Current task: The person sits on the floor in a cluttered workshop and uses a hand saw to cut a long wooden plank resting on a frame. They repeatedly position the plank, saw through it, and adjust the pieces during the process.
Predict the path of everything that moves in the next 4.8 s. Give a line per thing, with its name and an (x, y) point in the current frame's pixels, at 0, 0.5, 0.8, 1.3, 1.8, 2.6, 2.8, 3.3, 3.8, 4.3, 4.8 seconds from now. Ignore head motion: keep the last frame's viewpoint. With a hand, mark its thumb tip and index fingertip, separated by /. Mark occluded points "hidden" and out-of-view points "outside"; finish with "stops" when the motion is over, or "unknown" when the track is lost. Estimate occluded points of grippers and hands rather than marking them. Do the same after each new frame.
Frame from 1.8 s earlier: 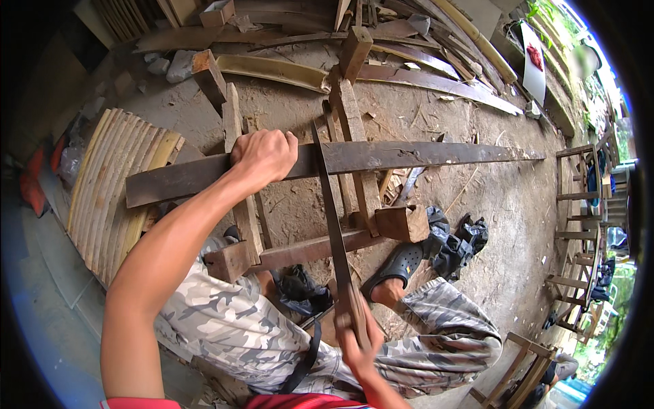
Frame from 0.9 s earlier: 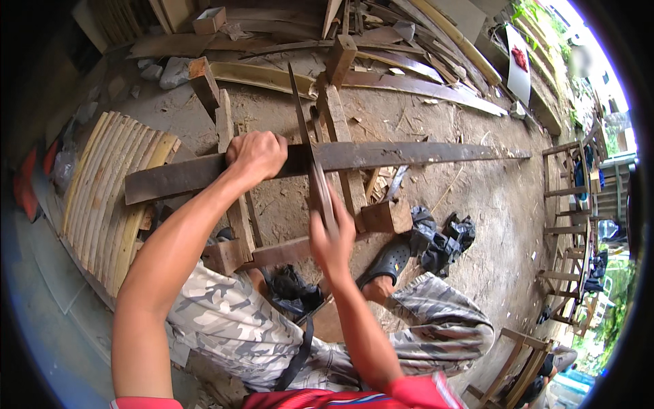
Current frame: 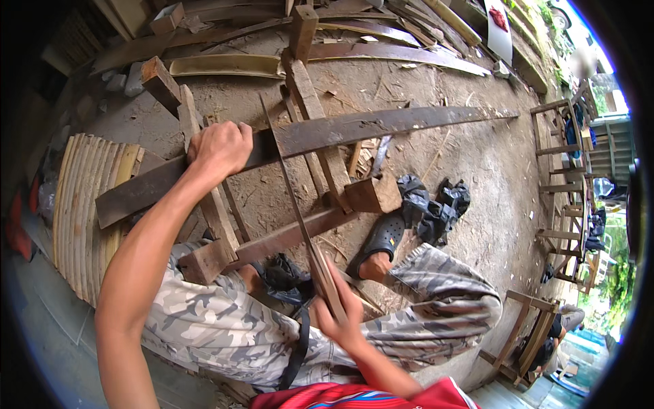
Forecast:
hand saw with wooden handle: (302, 227) (280, 138) (309, 261) (304, 242) (279, 137) (308, 235) (323, 263) (317, 262) (280, 153) (273, 113) (310, 214)
left hand: (243, 124)/(228, 151) (244, 122)/(227, 148) (240, 127)/(223, 152) (239, 125)/(221, 151) (244, 122)/(228, 147) (246, 126)/(234, 158) (248, 128)/(236, 162) (243, 131)/(229, 160) (244, 123)/(231, 149) (247, 121)/(236, 149) (248, 126)/(238, 155)
right hand: (320, 292)/(328, 252) (291, 212)/(305, 170) (328, 325)/(337, 288) (324, 315)/(333, 277) (297, 212)/(304, 170) (328, 307)/(335, 272) (343, 332)/(347, 301) (336, 329)/(341, 294) (303, 228)/(309, 193) (290, 182)/(298, 148) (328, 288)/(332, 254)

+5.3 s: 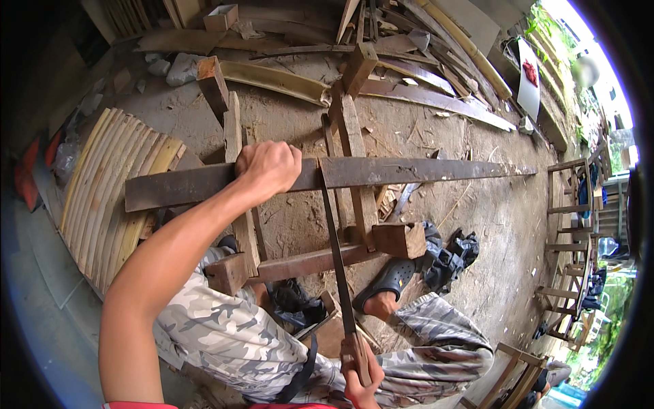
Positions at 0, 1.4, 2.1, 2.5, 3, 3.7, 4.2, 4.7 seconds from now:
hand saw with wooden handle: (343, 287) (337, 273) (334, 266) (325, 211) (324, 144) (325, 175) (326, 163) (334, 277)
left hand: (292, 146)/(277, 175) (293, 148)/(278, 172) (293, 144)/(275, 169) (290, 141)/(271, 161) (292, 141)/(271, 160) (293, 139)/(274, 160) (293, 146)/(278, 165) (291, 147)/(273, 170)
right hand: (347, 360)/(356, 329) (345, 343)/(357, 310) (343, 339)/(355, 307) (329, 289)/(342, 255) (323, 225)/(337, 190) (327, 253)/(340, 219) (326, 247)/(343, 214) (344, 345)/(354, 315)

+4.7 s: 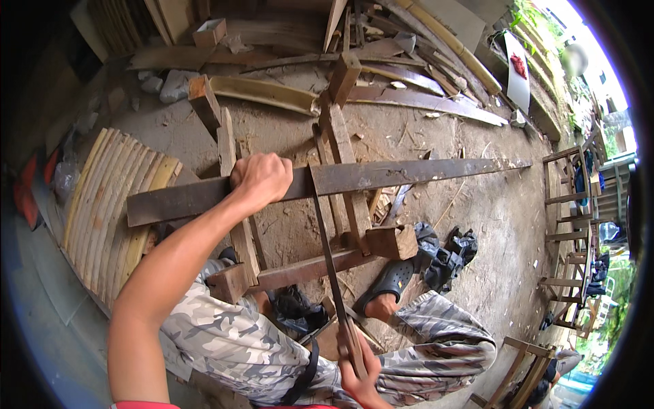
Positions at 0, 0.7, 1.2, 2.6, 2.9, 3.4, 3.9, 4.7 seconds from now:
hand saw with wooden handle: (333, 281) (331, 277) (332, 263) (341, 291) (319, 156) (330, 244) (339, 284) (341, 270)
right hand: (346, 346)/(354, 318) (343, 347)/(354, 317) (341, 332)/(351, 302) (347, 360)/(360, 326) (323, 215)/(332, 185) (334, 313)/(348, 281) (349, 361)/(357, 333) (353, 347)/(359, 318)

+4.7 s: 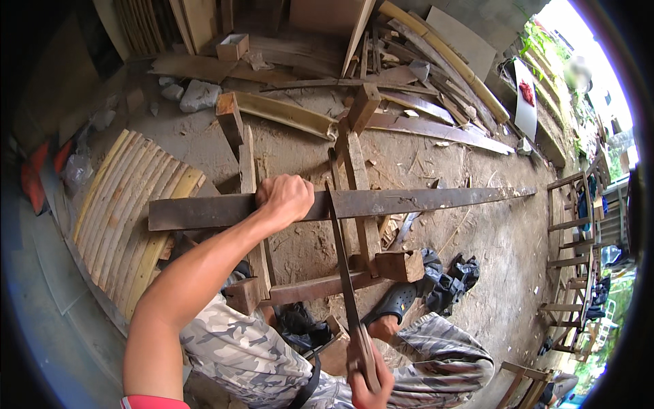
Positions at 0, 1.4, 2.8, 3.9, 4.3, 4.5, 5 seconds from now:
hand saw with wooden handle: (347, 288) (353, 281) (337, 228) (341, 311) (332, 191) (338, 276) (331, 176)
left hand: (303, 181)/(291, 204) (302, 175)/(287, 193) (303, 176)/(287, 193) (301, 179)/(286, 202) (304, 173)/(289, 189) stops
right hand: (355, 361)/(363, 333) (360, 340)/(368, 310) (337, 289)/(349, 260) (347, 383)/(357, 359) (332, 261)/(344, 234) (340, 338)/(352, 311) (332, 241)/(343, 215)

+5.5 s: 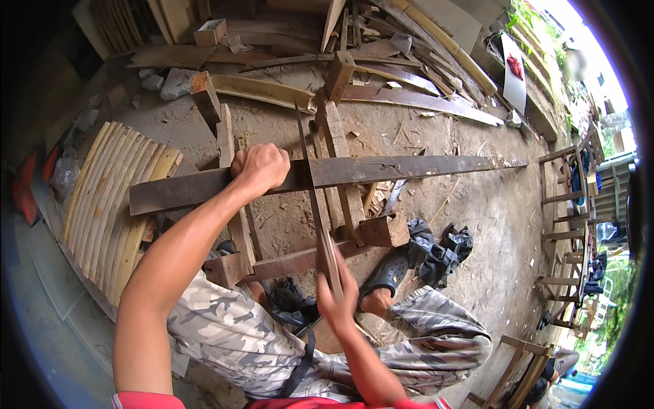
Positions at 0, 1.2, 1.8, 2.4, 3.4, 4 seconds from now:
hand saw with wooden handle: (317, 210) (327, 264) (322, 231) (349, 317) (369, 293) (362, 290)
long dark wooden plank: (347, 171) (347, 173) (339, 166) (339, 166) (340, 162) (334, 141)
left hand: (281, 152)/(267, 170) (280, 154)/(267, 175) (276, 147)/(257, 158) (289, 150)/(273, 139) (271, 178)/(291, 151) (275, 156)/(282, 130)
right hand: (325, 275)/(333, 246) (335, 335)/(346, 304) (326, 300)/(341, 266) (360, 380)/(371, 351) (374, 360)/(385, 335) (373, 357)/(382, 332)

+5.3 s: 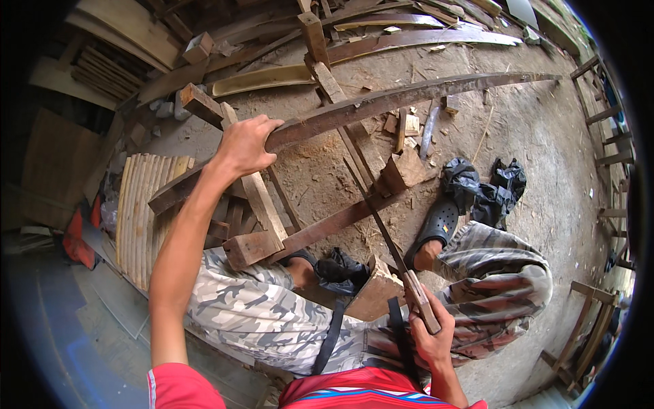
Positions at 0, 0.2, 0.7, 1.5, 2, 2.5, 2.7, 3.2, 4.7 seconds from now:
hand saw with wooden handle: (390, 242) (386, 242) (389, 242) (389, 238) (386, 236) (387, 236) (386, 243) (390, 229) (311, 181)
long dark wooden plank: (329, 118) (320, 119) (317, 105) (322, 104) (324, 101) (319, 104) (315, 107) (318, 102) (326, 118)
left hand: (269, 153)/(279, 123) (271, 155)/(277, 122) (265, 133)/(269, 123) (285, 115)/(266, 126) (290, 145)/(269, 107) (273, 151)/(263, 114) (271, 151)/(258, 116) (266, 151)/(260, 126) (271, 136)/(246, 156)
right hand: (412, 318)/(420, 288) (412, 317)/(419, 287) (413, 315)/(420, 286) (413, 311)/(418, 282) (409, 307)/(415, 277) (411, 313)/(417, 281) (413, 320)/(418, 287) (414, 309)/(421, 276) (343, 253)/(345, 207)

